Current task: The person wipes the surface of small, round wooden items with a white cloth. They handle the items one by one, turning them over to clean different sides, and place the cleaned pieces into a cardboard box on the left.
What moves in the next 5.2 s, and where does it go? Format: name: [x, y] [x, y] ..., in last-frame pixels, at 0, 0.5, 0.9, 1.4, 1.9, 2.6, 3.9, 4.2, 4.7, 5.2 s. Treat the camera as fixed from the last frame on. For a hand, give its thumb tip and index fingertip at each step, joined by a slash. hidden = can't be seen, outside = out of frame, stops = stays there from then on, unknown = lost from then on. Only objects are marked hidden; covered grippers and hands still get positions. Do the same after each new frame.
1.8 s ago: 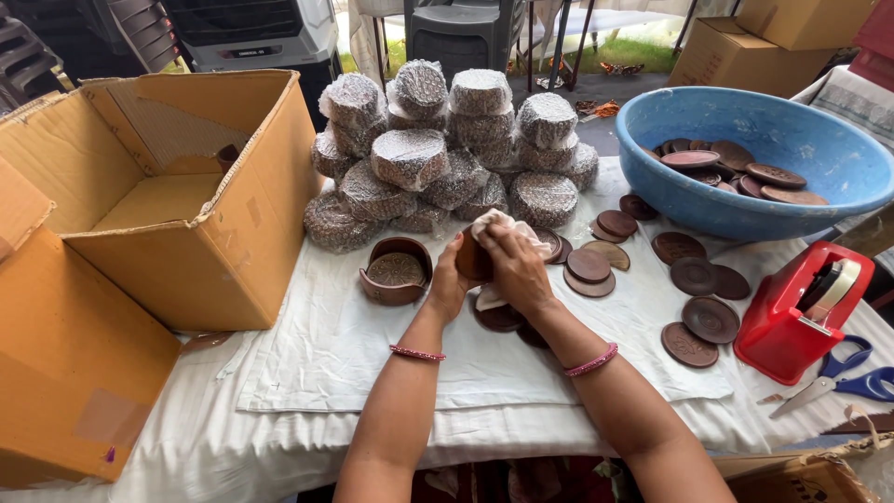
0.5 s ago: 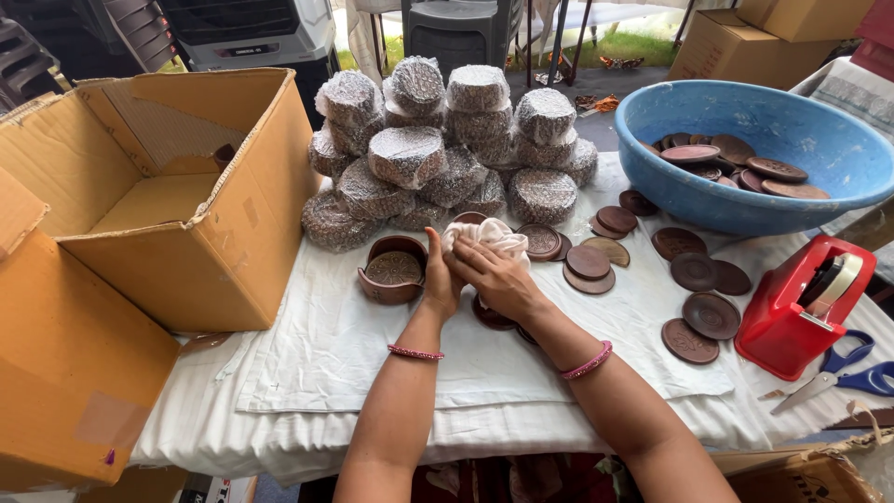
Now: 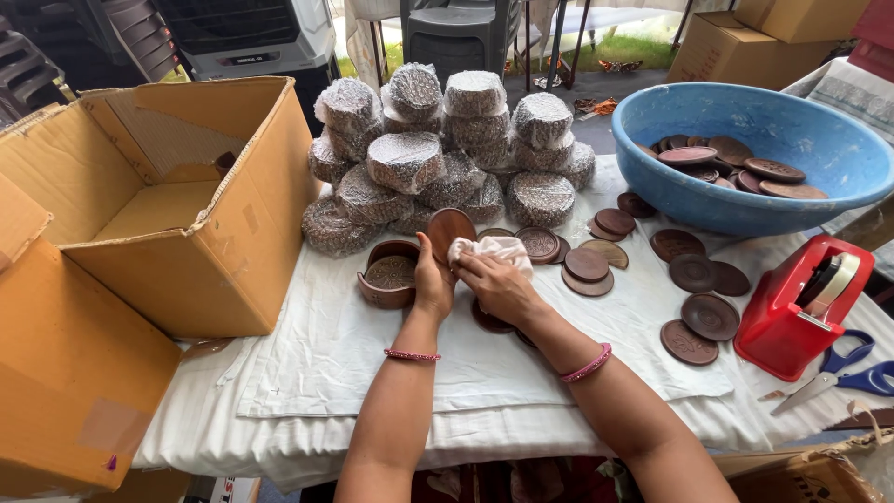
round brown wooden coaster: [451, 235] [453, 238] [475, 249] [456, 242] [449, 241] [466, 249] [469, 259] [451, 241] [452, 237] [469, 240]
white wiping cloth: [496, 251] [507, 248] [508, 225] [503, 240] [501, 249] [506, 232] [503, 233] [501, 251] [491, 251] [503, 240]
left hand: [415, 235]/[449, 225] [424, 235]/[452, 225] [451, 235]/[477, 230] [422, 234]/[453, 226] [416, 236]/[447, 226] [435, 236]/[463, 229] [450, 241]/[476, 237] [422, 237]/[450, 226] [426, 235]/[458, 233] [436, 234]/[464, 229]
right hand: [472, 279]/[455, 264] [484, 269]/[471, 252] [493, 255]/[486, 217] [490, 262]/[477, 246] [478, 278]/[467, 266] [491, 259]/[477, 236] [484, 261]/[471, 235] [476, 275]/[467, 269] [470, 286]/[455, 279] [488, 243]/[498, 219]

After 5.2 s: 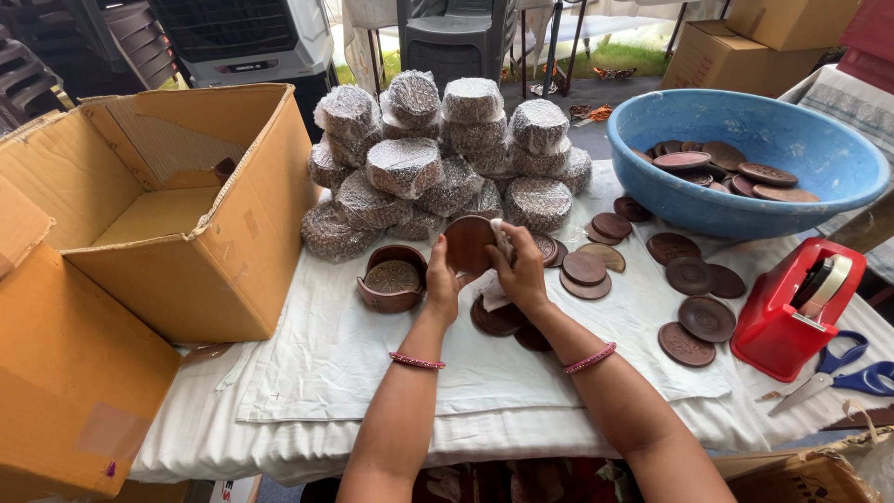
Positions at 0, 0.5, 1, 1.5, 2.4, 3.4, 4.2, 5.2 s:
right hand: [488, 247]/[497, 223] [472, 263]/[473, 234] [491, 261]/[476, 237] [491, 266]/[480, 249] [485, 266]/[481, 258] [487, 266]/[478, 253] [466, 277]/[449, 267] [472, 286]/[453, 271]

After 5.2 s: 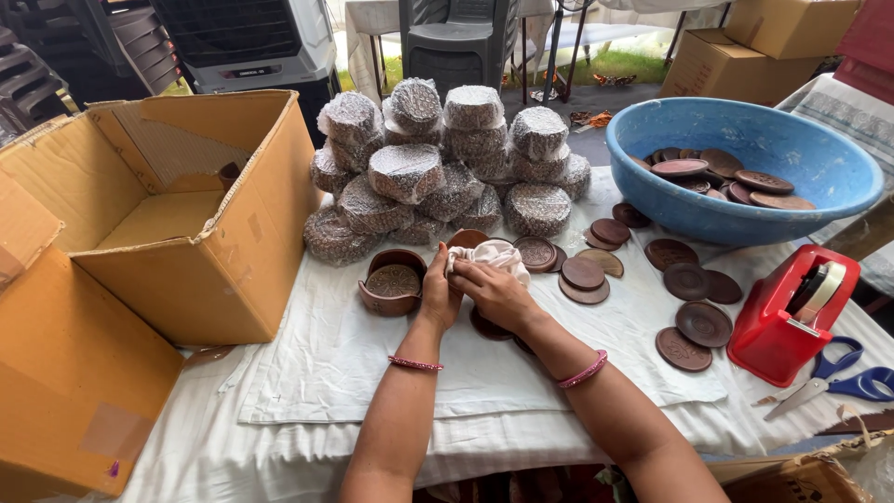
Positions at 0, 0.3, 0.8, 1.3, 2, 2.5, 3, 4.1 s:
round brown wooden coaster: [468, 249] [467, 264] [466, 264] [463, 263] [467, 251] [465, 260] [464, 267] [463, 268]
right hand: [472, 290]/[453, 276] [485, 271]/[472, 253] [485, 267]/[470, 246] [483, 272]/[467, 250] [472, 282]/[450, 267] [471, 275]/[455, 255] [483, 272]/[463, 241] [484, 270]/[468, 246]

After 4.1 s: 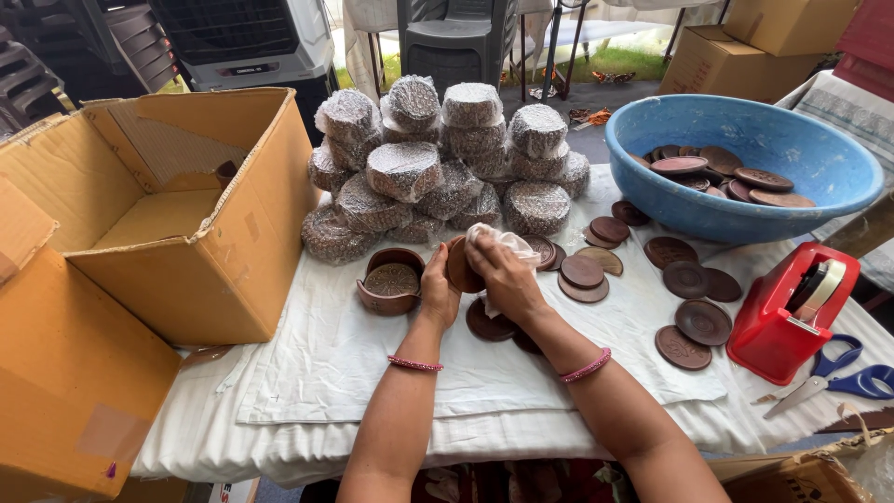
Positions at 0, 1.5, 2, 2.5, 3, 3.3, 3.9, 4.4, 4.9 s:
left hand: [441, 245]/[464, 235] [427, 245]/[444, 235] [434, 244]/[451, 235] [437, 245]/[452, 237] [442, 245]/[461, 237] [437, 242]/[474, 237] stops
right hand: [485, 267]/[469, 242] [476, 276]/[466, 263] [478, 275]/[466, 261] [476, 278]/[463, 264] [482, 270]/[469, 253] [480, 266]/[463, 248] [486, 265]/[473, 242] stops

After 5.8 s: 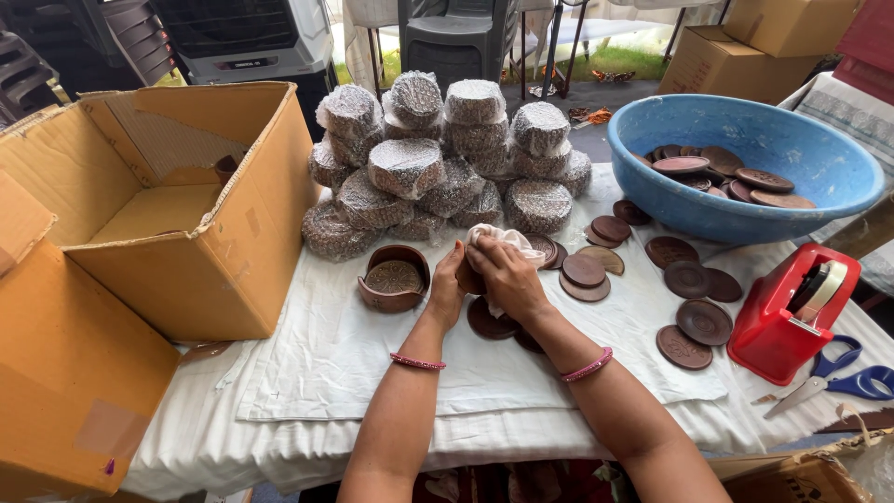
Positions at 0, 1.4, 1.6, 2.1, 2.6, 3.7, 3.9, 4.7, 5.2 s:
round brown wooden coaster: [469, 270] [467, 264] [467, 263] [466, 261] [459, 254] [465, 251] [467, 258] stops
left hand: [457, 242]/[480, 244] [447, 243]/[467, 237] [448, 245]/[467, 238] [446, 245]/[466, 238] [434, 242]/[454, 234] [432, 240]/[460, 237] [443, 240]/[466, 236] stops
right hand: [482, 268]/[470, 244] [486, 269]/[472, 246] [487, 273]/[472, 247] [486, 272]/[473, 249] [482, 271]/[471, 256] [472, 286]/[457, 275] [485, 272]/[473, 254] [481, 275]/[470, 256] [480, 278]/[468, 259]

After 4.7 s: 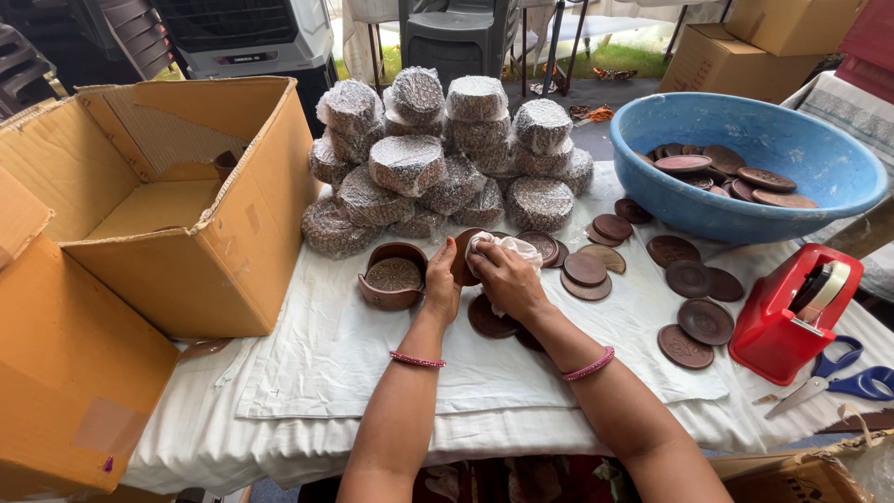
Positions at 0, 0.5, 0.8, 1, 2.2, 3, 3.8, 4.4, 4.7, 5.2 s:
round brown wooden coaster: [468, 257] [467, 257] [468, 261] [470, 248] [454, 244] [460, 247] [451, 240] [467, 241] stops
white wiping cloth: [507, 247] [505, 250] [501, 242] [501, 244] [500, 247] [490, 251] [488, 261] [490, 255] [510, 250] [489, 251]
left hand: [447, 239]/[467, 235] [448, 239]/[467, 235] [450, 241]/[473, 237] [445, 241]/[467, 233] [425, 239]/[441, 227] [425, 238]/[449, 223] [415, 236]/[432, 216] [431, 236]/[455, 218] [428, 235]/[444, 215] [435, 237]/[458, 222]
right hand: [481, 272]/[470, 253] [479, 275]/[468, 256] [480, 266]/[467, 246] [477, 269]/[464, 251] [476, 272]/[466, 261] [459, 288]/[454, 271] [467, 296]/[445, 278] [464, 279]/[450, 263] [481, 266]/[475, 250] [472, 288]/[454, 278]

